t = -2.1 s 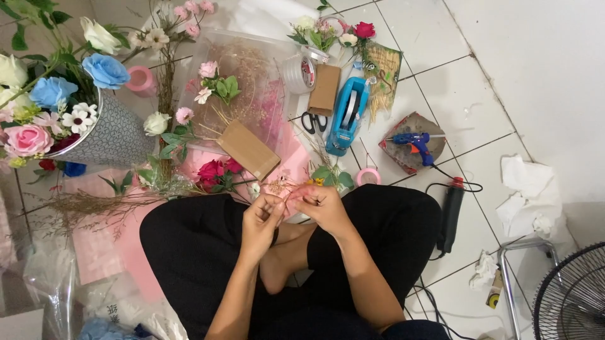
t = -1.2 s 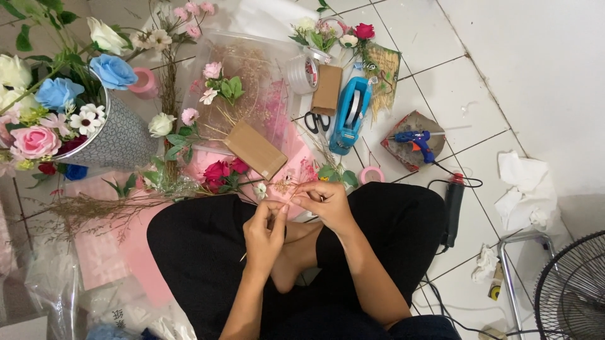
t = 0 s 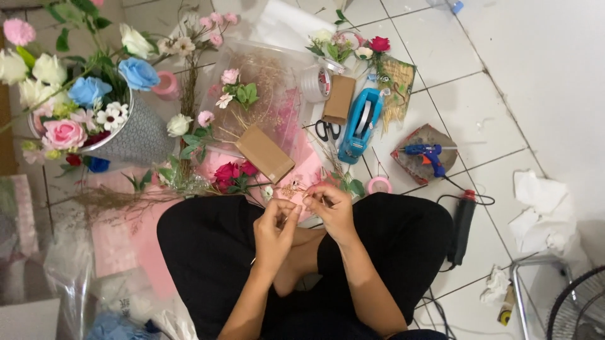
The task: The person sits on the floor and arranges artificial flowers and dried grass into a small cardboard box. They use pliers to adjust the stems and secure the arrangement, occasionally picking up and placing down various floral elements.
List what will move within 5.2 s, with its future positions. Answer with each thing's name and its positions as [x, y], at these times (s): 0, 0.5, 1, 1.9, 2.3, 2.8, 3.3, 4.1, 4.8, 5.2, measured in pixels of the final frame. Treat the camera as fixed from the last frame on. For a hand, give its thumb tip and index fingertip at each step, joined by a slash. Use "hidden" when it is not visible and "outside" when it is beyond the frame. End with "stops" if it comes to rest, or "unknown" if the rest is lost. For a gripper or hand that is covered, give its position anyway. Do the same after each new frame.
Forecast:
wooden skewer with pink dried sprig: [292, 203] [300, 204] [298, 204] [303, 196] [302, 199] [301, 200] [302, 195] [303, 214] [289, 173] [309, 174]
left hand: [298, 209]/[297, 210] [294, 208]/[298, 216] [299, 209]/[299, 215] [296, 205]/[298, 212] [304, 207]/[301, 204] [301, 206]/[309, 215] [299, 201]/[301, 205] [309, 206]/[308, 204] [278, 182]/[267, 169] [275, 179]/[260, 157]
right hand: [305, 199]/[307, 194] [295, 202]/[298, 193] [308, 200]/[307, 194] [304, 197]/[301, 187] [309, 192]/[309, 192] [306, 195]/[309, 192] [310, 188]/[310, 185] [308, 189]/[312, 185] [292, 190]/[294, 184] [305, 186]/[305, 183]

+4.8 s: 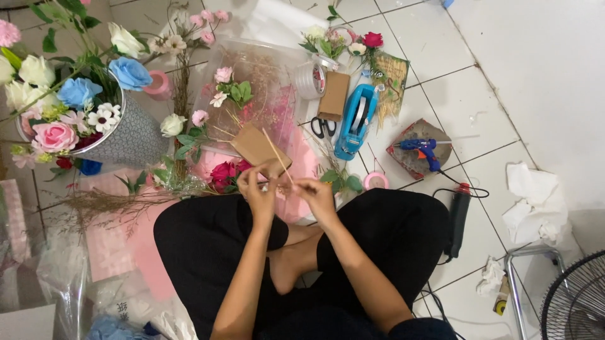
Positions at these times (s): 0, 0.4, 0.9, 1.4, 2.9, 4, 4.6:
small cardboard box with foam and artificial flowers: [260, 150] [261, 157] [290, 180] [288, 190] [287, 197] [294, 200] [295, 201]
wooden skewer with pink dried sprig: [285, 170] [305, 171] [316, 159] [311, 166] [300, 163] [297, 152] [299, 139]
left hand: [275, 179]/[264, 167] [272, 176]/[256, 155] [291, 203]/[291, 175] [297, 211]/[282, 180] [294, 201]/[280, 184] [290, 197]/[291, 186] [290, 199]/[284, 189]
right hand: [289, 186]/[291, 181] [302, 182]/[302, 179] [311, 175]/[309, 176] [313, 179]/[311, 179] [299, 189]/[300, 186] [297, 185]/[301, 183] [298, 170]/[300, 166]

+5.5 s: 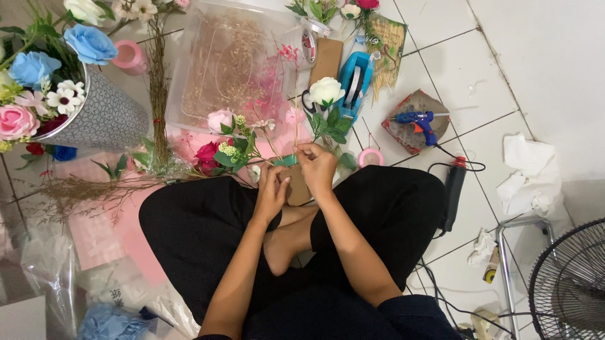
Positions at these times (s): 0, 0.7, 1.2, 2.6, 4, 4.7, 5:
wooden skewer with pink dried sprig: [297, 109] [299, 119] [299, 121] [299, 129] [292, 125] hidden hidden
right hand: [296, 150]/[298, 145] [298, 159]/[299, 156] [300, 151]/[301, 148] [300, 160]/[300, 155] [290, 178]/[299, 156] [300, 171]/[313, 152] [303, 168]/[315, 148]

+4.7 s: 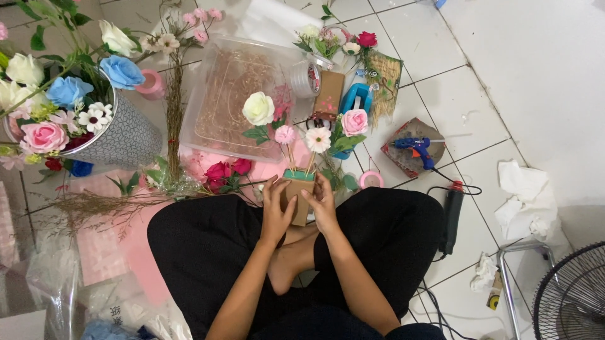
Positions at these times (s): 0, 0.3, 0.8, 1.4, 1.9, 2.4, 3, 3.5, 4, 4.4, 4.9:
small cardboard box with foam and artificial flowers: [298, 195] [298, 195] [296, 194] [293, 193] [297, 169] [278, 161] [274, 148] [272, 143] stops
tied bundle of dried grass: [175, 107] [175, 107] [175, 107] [175, 107] [175, 107] [175, 107] [171, 110] [176, 119] [263, 190] [308, 150] [264, 162]
left hand: [295, 196]/[289, 181] [295, 197]/[292, 181] [294, 197]/[289, 181] [288, 195]/[286, 181] [239, 176]/[242, 165] [204, 170]/[198, 163] [180, 170]/[183, 160] [199, 182]/[192, 169] [303, 260]/[297, 246] [239, 193]/[233, 184] [261, 178]/[256, 169]
right hand: [301, 191]/[314, 173] [305, 188]/[316, 169] [301, 189]/[311, 172] [299, 189]/[307, 171] [306, 157]/[316, 135] [286, 148]/[294, 135] [291, 137]/[294, 126] [284, 170]/[285, 155] [260, 196]/[259, 175] [320, 174]/[323, 147] [299, 184]/[298, 171]

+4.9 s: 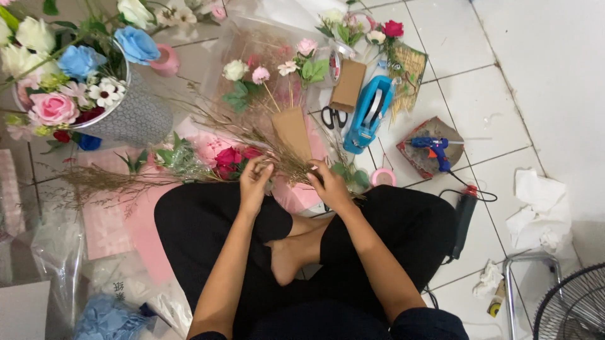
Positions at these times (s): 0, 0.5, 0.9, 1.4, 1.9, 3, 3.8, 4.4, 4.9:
left hand: [269, 166]/[265, 157] [278, 173]/[273, 171] [273, 169]/[267, 171] [271, 168]/[268, 166] [280, 172]/[277, 168] [269, 164]/[267, 163] [310, 182]/[309, 179] stops
right hand: [307, 176]/[307, 162] [299, 169]/[301, 163] [291, 181]/[294, 171] [303, 165]/[305, 163] [307, 167]/[296, 166] [311, 159]/[311, 155] [309, 161]/[310, 157] [313, 159]/[307, 161] [317, 159]/[322, 164]

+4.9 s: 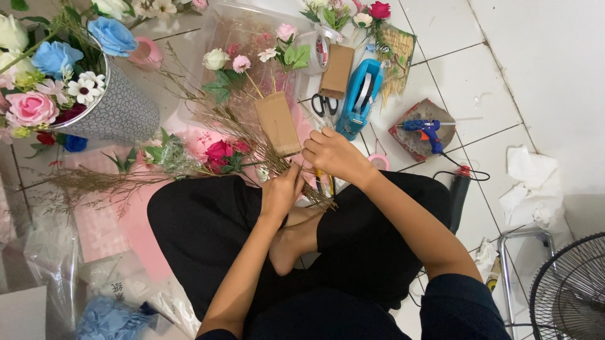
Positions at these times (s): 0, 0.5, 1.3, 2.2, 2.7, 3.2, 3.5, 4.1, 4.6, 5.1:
tied bundle of dried grass: [265, 153] [262, 152] [264, 138] [262, 136] [266, 142] [266, 138] stops
left hand: [300, 176]/[297, 172] [300, 174]/[297, 168] [302, 182]/[301, 170] [304, 184]/[302, 170] [301, 180]/[299, 166] stops
right hand: [308, 151]/[313, 156] [321, 152]/[319, 149] [290, 151]/[290, 146] [287, 151]/[286, 147] [311, 148]/[307, 148] [309, 151]/[305, 152] [307, 151]/[305, 151] [302, 156]/[304, 154] stops

